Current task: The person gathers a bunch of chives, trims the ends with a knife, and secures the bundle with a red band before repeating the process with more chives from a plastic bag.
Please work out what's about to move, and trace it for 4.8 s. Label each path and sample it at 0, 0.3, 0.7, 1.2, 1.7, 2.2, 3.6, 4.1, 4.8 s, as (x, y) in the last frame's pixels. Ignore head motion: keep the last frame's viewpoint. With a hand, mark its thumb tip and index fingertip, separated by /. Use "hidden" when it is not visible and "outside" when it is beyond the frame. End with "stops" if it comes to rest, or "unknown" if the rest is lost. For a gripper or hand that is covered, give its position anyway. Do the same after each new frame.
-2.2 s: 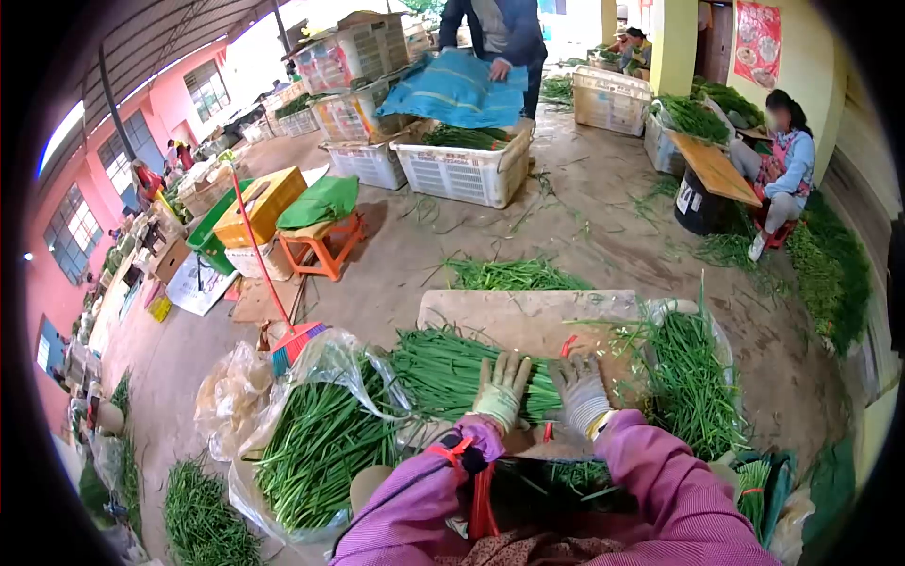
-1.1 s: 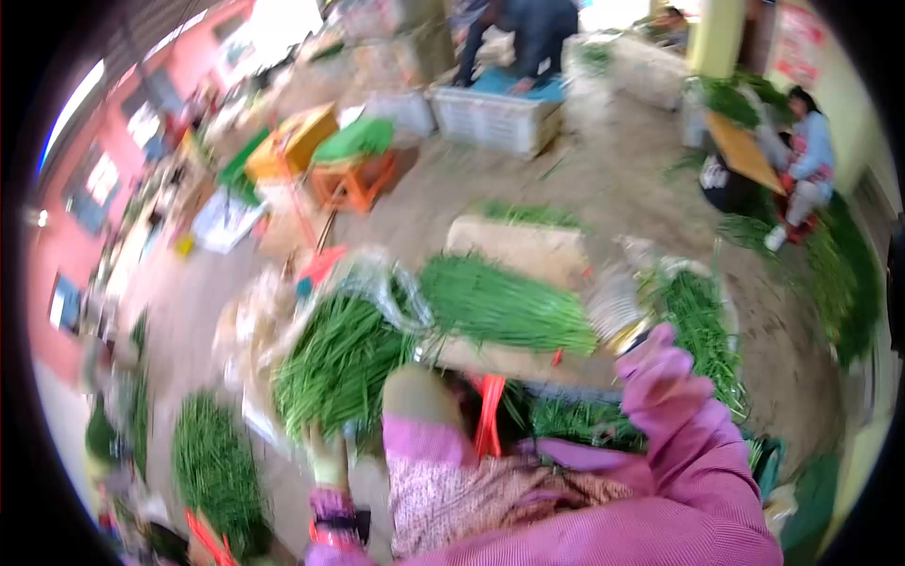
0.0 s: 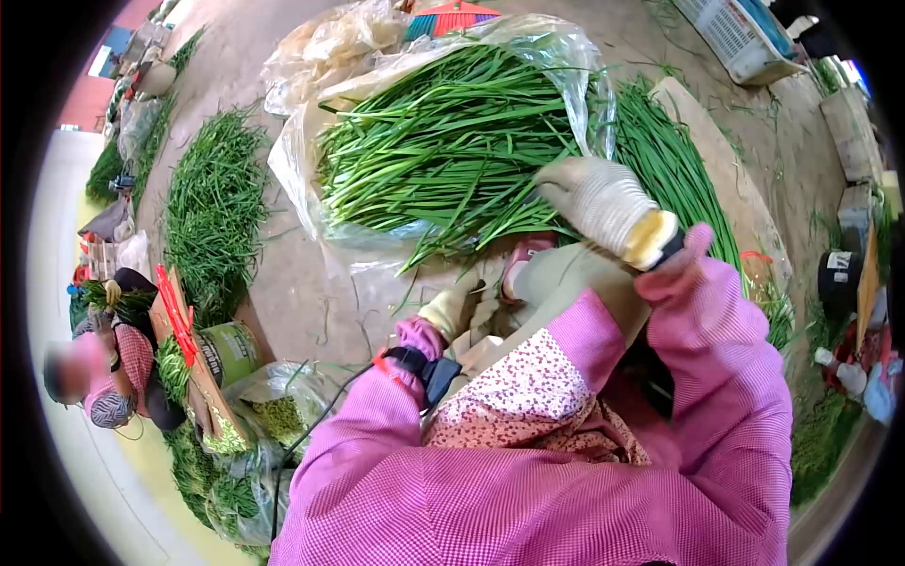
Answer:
bunch of green chives: hidden hidden hidden hidden hidden (391, 167) (402, 145) (409, 131) hidden
left hand: (471, 267)/(486, 276) (473, 231)/(490, 228) (468, 228)/(484, 224) (440, 227)/(464, 238) (381, 214)/(387, 209) (362, 192)/(366, 194) (328, 135)/(316, 120) (337, 107)/(349, 87) (403, 138)/(380, 106)
right hand: (549, 184)/(548, 179) (501, 189)/(506, 187) (495, 221)/(489, 207) (496, 193)/(486, 171) (371, 190)/(350, 150) (356, 149)/(366, 97) (381, 141)/(386, 107) (386, 127)/(386, 98) unknown

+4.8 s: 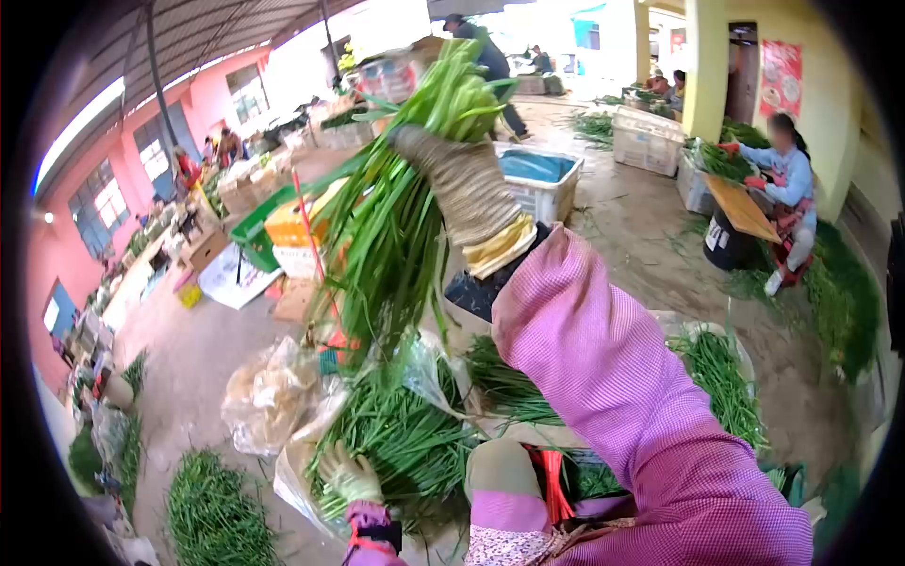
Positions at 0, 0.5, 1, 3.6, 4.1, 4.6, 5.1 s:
bunch of green chives: (396, 198) (602, 464) (688, 446) (696, 461) (654, 474) (637, 478) (615, 495)
left hand: (360, 455)/(337, 440) (554, 493)/(597, 480) (663, 472)/(683, 467) (695, 499)/(697, 493) (625, 519)/(632, 493) (600, 512)/(610, 470) (562, 504)/(584, 473)
right hand: (399, 127)/(405, 118) (576, 551)/(574, 549) (662, 537)/(641, 542) (742, 468)/(753, 440) (759, 404)/(750, 405) (699, 458)/(722, 432) (681, 495)/(677, 471)

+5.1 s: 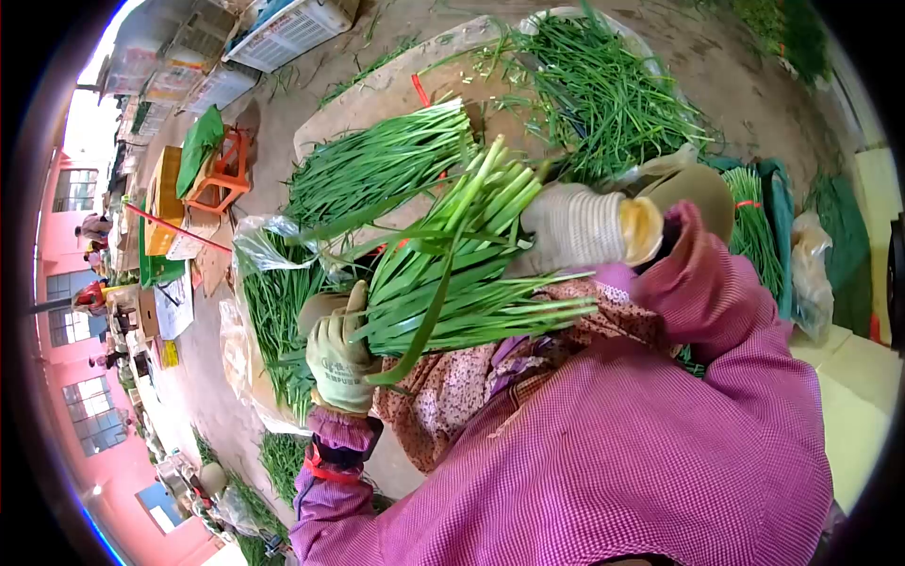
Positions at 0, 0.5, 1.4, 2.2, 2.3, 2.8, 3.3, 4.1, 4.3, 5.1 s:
bunch of green chives: (438, 283) (425, 301) (412, 310) (392, 273) (393, 268) (398, 278) (413, 261) (409, 253) (410, 247) (421, 233)
few loose chive leaves: (441, 276) (493, 253) (565, 119) (615, 50) (610, 41) hidden hidden hidden hidden hidden
single chive leaf: hidden hidden hidden hidden hidden hidden hidden (504, 170) (534, 51) hidden
left hand: (372, 326)/(359, 285) (362, 338)/(348, 293) (327, 314)/(337, 296) (311, 286)/(313, 262) (309, 284)/(312, 258) (316, 292)/(320, 254) (341, 295)/(324, 242) (361, 313)/(327, 250) (363, 305)/(330, 246) (366, 295)/(343, 235)
right hand: (511, 264)/(499, 223) (586, 233)/(576, 242) (559, 166)/(548, 178) (608, 83)/(601, 65) (611, 102)/(618, 57) (518, 211)/(508, 200) (502, 201)/(487, 190) (533, 154)/(524, 139) (540, 114)/(529, 104) (563, 126)/(568, 118)

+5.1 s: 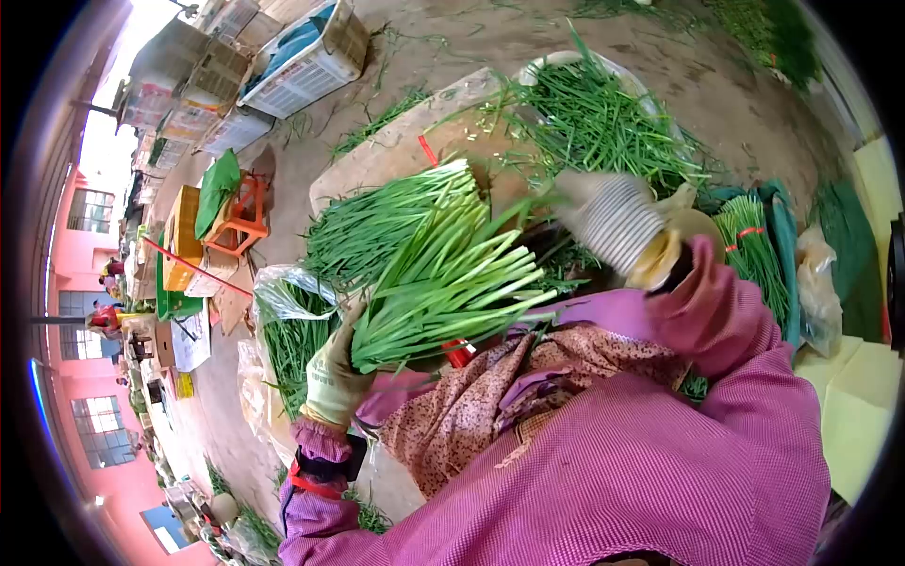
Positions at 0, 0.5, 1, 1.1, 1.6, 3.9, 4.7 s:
bunch of green chives: (431, 297) (442, 294) (445, 300) (446, 305) (451, 319) (434, 339) (426, 339)
left hand: (382, 353)/(361, 299) (386, 351)/(368, 298) (406, 355)/(383, 297) (404, 359)/(381, 302) (419, 395)/(425, 364) (436, 425)/(440, 401) (434, 429)/(440, 418)
right hand: (555, 197)/(560, 187) (537, 218)/(539, 207) (518, 279)/(522, 262) (520, 263)/(524, 246) (534, 221)/(511, 178) (521, 269)/(510, 269) (538, 258)/(548, 259)

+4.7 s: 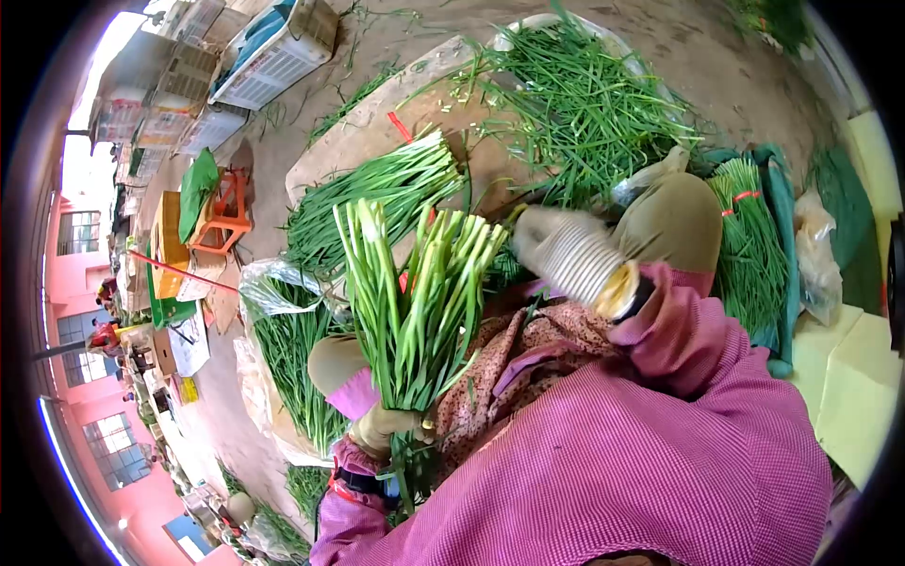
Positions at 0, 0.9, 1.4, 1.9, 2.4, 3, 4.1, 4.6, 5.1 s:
bunch of green chives: (410, 328) (429, 336) (449, 348) (442, 330) (420, 330) (409, 332) (410, 336) (433, 342) (436, 341)
left hand: (426, 421)/(432, 409) (427, 441)/(440, 413) (432, 449)/(446, 395) (433, 420)/(442, 388) (415, 419)/(422, 414) (415, 425)/(430, 422) (414, 433)/(424, 433) (412, 433)/(424, 430) (423, 428)/(433, 426)
right hand: (521, 235)/(532, 236) (440, 203)/(467, 204) (466, 252)/(456, 254) (465, 253)/(479, 253) (496, 195)/(512, 177) (471, 279)/(480, 268) (566, 68)/(575, 41) (485, 273)/(472, 255) (480, 271)/(473, 271)

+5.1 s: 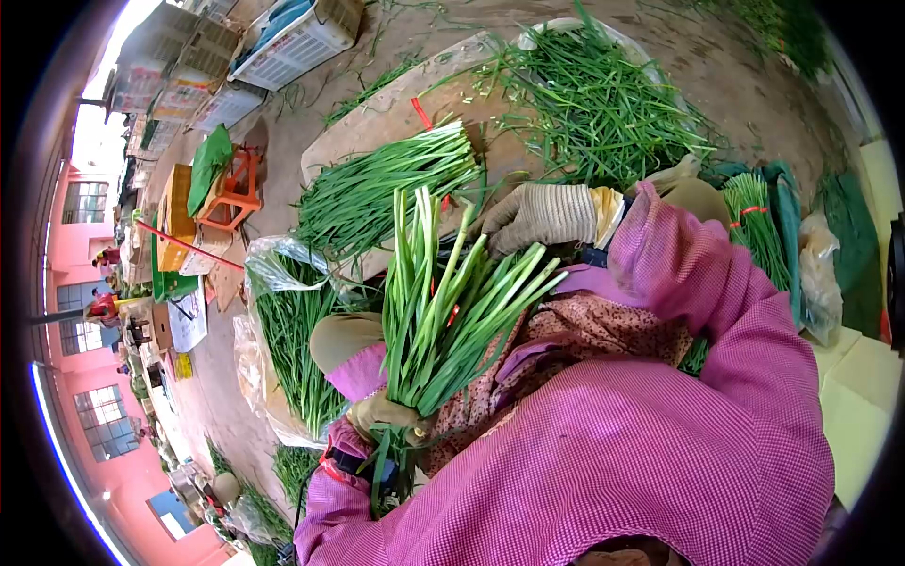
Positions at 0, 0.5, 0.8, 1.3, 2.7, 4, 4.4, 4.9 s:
bunch of green chives: (441, 325) (439, 331) (455, 332) (386, 286) (498, 343) (482, 334) (483, 335) (475, 337)
left hand: (421, 412)/(431, 410) (422, 429)/(432, 416) (434, 438)/(444, 413) (393, 389)/(404, 379) (481, 331)/(505, 328) (469, 327)/(481, 310) (471, 332)/(484, 313) (463, 328)/(479, 311)
right hand: (494, 251)/(487, 252) (548, 101)/(555, 94) (456, 202)/(452, 207) (565, 161)/(526, 192) (541, 205)/(526, 218) (523, 303)/(536, 308) (607, 87)/(593, 111) (512, 306)/(522, 321)

